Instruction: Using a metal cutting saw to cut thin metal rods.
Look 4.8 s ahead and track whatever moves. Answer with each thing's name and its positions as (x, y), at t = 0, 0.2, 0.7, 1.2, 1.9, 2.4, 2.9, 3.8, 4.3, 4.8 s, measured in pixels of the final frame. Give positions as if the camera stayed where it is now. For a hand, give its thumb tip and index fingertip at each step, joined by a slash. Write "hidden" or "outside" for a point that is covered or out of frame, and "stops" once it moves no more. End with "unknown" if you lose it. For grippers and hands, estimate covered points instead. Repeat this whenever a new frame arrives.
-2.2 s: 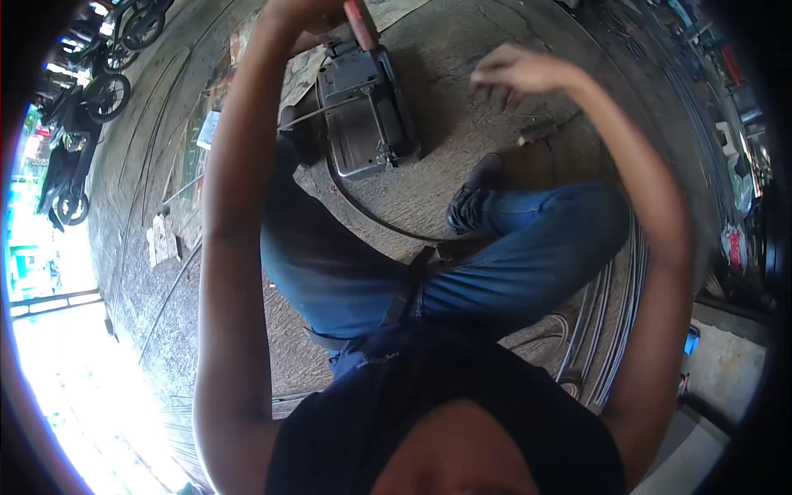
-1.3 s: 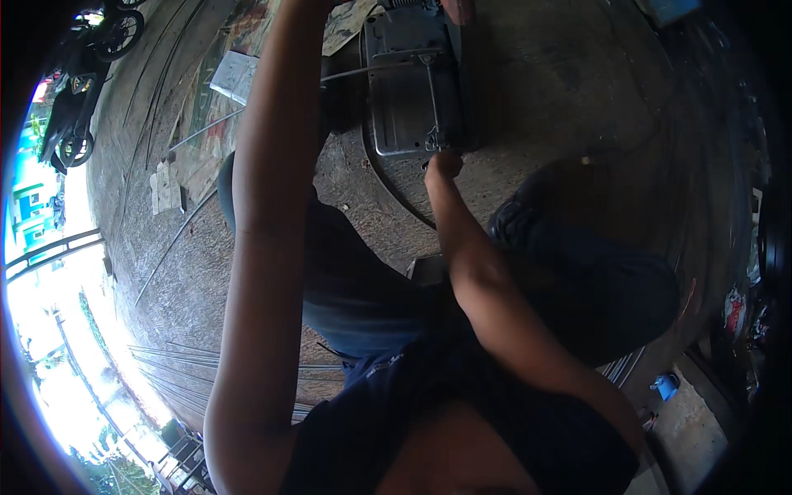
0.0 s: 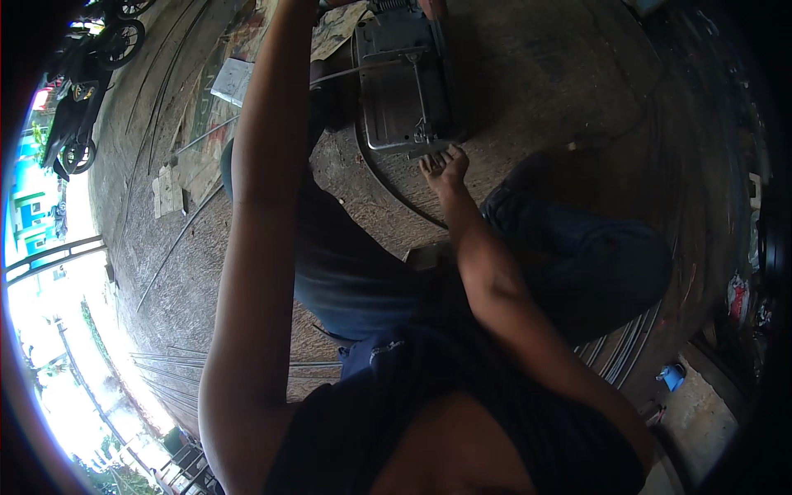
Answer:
thin metal rod: (316, 82) (316, 82) (316, 82) (316, 82) (316, 82) (316, 82) (316, 82) (306, 90) (295, 93) (351, 95)
red chop saw head with handle: (429, 7) (411, 6) (422, 5) (424, 11) outside (459, 11) (436, 4) outside stops
saw vise T-handle: (429, 150) (419, 144) (414, 149) (432, 146) (436, 138) (450, 152) (434, 147) (440, 157) (440, 157) (439, 148)
left hand: outside outside outside outside outside (448, 295)/(430, 256) outside (347, 92)/(351, 81) (301, 102)/(305, 91) (374, 113)/(374, 107)
right hand: (449, 145)/(435, 148) (441, 134)/(430, 136) (417, 141)/(417, 139) (426, 141)/(435, 137) (430, 128)/(446, 128) (463, 150)/(458, 154) (419, 140)/(417, 145) (477, 155)/(468, 161) (477, 170)/(470, 174) (423, 146)/(423, 153)

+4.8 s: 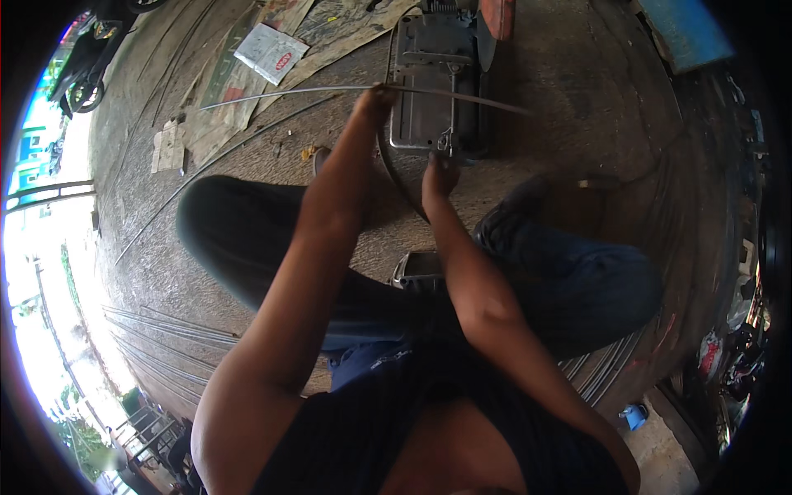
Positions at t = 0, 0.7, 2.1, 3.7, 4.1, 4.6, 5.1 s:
thin metal rod: (365, 88) (385, 103) (385, 59) hidden hidden outside outside
left hand: (382, 109)/(383, 103) (351, 87)/(363, 97) (179, 50)/(182, 46) outside outside (287, 56)/(270, 65) (264, 18)/(243, 27)
right hand: (430, 152)/(428, 159) (505, 108)/(502, 106) (536, 97)/(527, 85) unknown

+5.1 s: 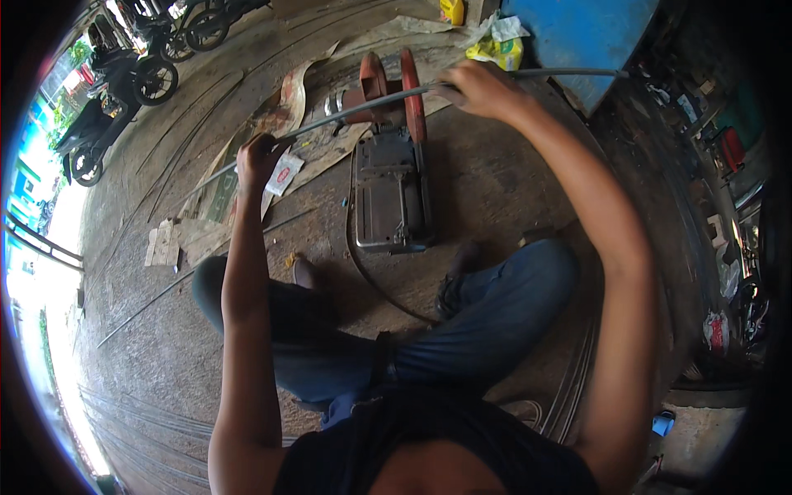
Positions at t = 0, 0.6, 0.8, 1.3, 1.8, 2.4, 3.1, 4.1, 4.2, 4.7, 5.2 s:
thin metal rod: (377, 101) (365, 191) (372, 205) (380, 188) (369, 176) (370, 190) (358, 192) (380, 185) (380, 185) (378, 186) (360, 186)
left hand: (287, 139)/(273, 144) (343, 198)/(328, 195) (348, 208)/(338, 205) (343, 193)/(337, 191) (325, 183)/(321, 179) (326, 201)/(318, 199) (321, 200)/(314, 198) (341, 193)/(341, 184) (344, 196)/(345, 190) (334, 196)/(335, 189) (341, 191)/(344, 181)
right hand: (436, 96)/(445, 87) (478, 200)/(484, 196) (469, 211)/(473, 207) (452, 192)/(459, 191) (432, 174)/(438, 175) (425, 181)/(428, 178) (426, 184)/(428, 182) (424, 177)/(427, 172) (444, 171)/(448, 166) (468, 175)/(468, 176) (434, 180)/(435, 183)

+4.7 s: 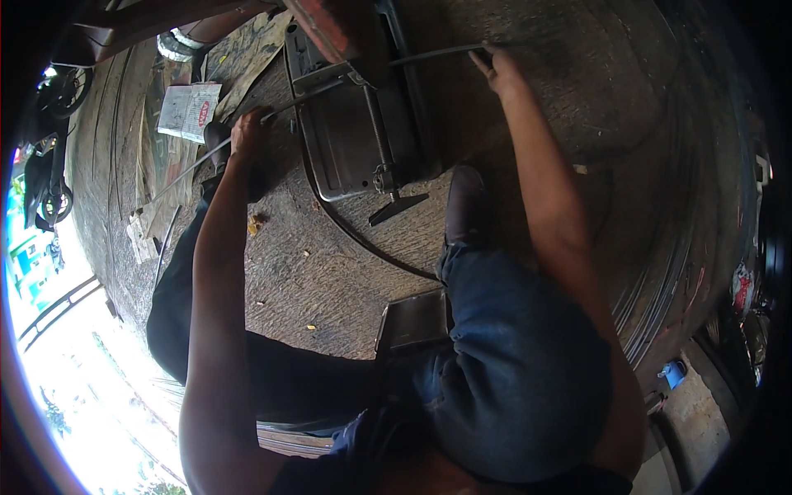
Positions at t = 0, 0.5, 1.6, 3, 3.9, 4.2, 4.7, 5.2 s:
thin metal rod: (332, 85) (300, 99) (311, 95) (291, 101) (288, 106) (303, 107) (282, 117) (282, 115)
red chop saw head with handle: (266, 15) (266, 15) (266, 15) (266, 15) (266, 15) (266, 15) (324, 33) (269, 75)
left hand: (271, 119)/(271, 108) (276, 113)/(277, 96) (282, 112)/(281, 95) (271, 113)/(274, 103) (253, 111)/(247, 104) (144, 66)/(152, 52) (96, 58)/(110, 34) (123, 92)/(184, 13)
right hand: (482, 41)/(482, 41) (424, 56)/(426, 58) (457, 63)/(463, 53) (431, 56)/(431, 53) (417, 62)/(417, 60) (440, 69)/(441, 67) (417, 67)/(419, 61) (406, 59)/(406, 55)

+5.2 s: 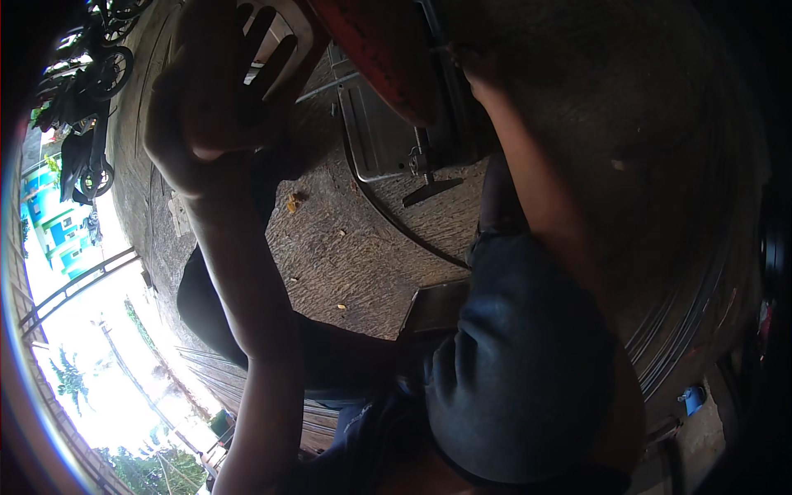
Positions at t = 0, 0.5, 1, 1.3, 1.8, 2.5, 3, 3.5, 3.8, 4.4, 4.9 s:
thin metal rod: (319, 90) (344, 85) hidden hidden hidden hidden hidden (231, 183) stops
red chop saw head with handle: (309, 56) (326, 74) (331, 74) (331, 73) (326, 77) (323, 79) (322, 79) (336, 72) (359, 57) stops
saw vise T-handle: (432, 191) (432, 191) (432, 191) (432, 191) (432, 191) (432, 191) (432, 191) (432, 191) (432, 191) (432, 181) (437, 175)
left hand: (173, 64)/(227, 1) (223, 114)/(256, 47) (227, 110)/(265, 50) (233, 90)/(261, 40) (233, 86)/(248, 43) (244, 83)/(246, 40) (240, 87)/(246, 40) (243, 115)/(263, 46) (277, 101)/(298, 36) (294, 82)/(292, 35) (281, 81)/(301, 50)

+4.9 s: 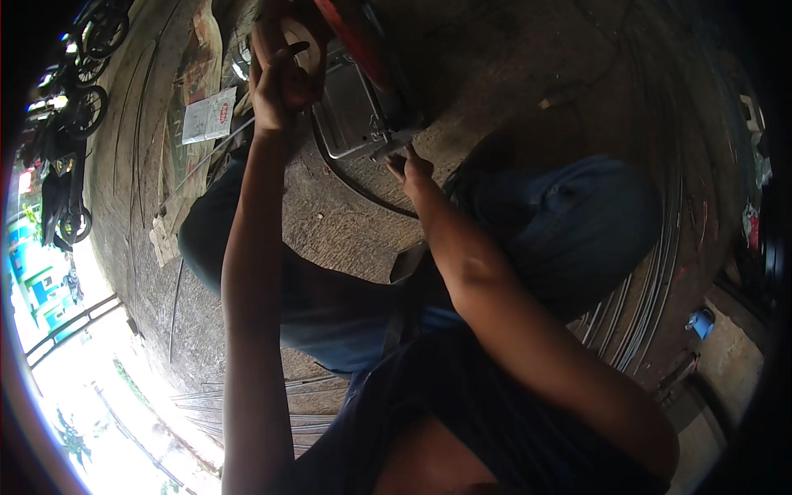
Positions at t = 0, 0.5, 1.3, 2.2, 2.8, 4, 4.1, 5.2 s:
red chop saw head with handle: (322, 47) (326, 53) (320, 57) (318, 43) (320, 41) (330, 62) (334, 57) (316, 83)
left hand: (278, 54)/(288, 40) (281, 55)/(294, 44) (275, 56)/(299, 50) (265, 61)/(295, 53) (263, 64)/(294, 57) (267, 61)/(297, 52) (274, 57)/(302, 47) (280, 59)/(296, 54)
right hand: (391, 140)/(406, 138) (399, 139)/(416, 137) (395, 144)/(393, 151) (390, 142)/(385, 142) (390, 143)/(397, 146) (382, 145)/(388, 146) (384, 144)/(390, 144) (391, 112)/(398, 129)

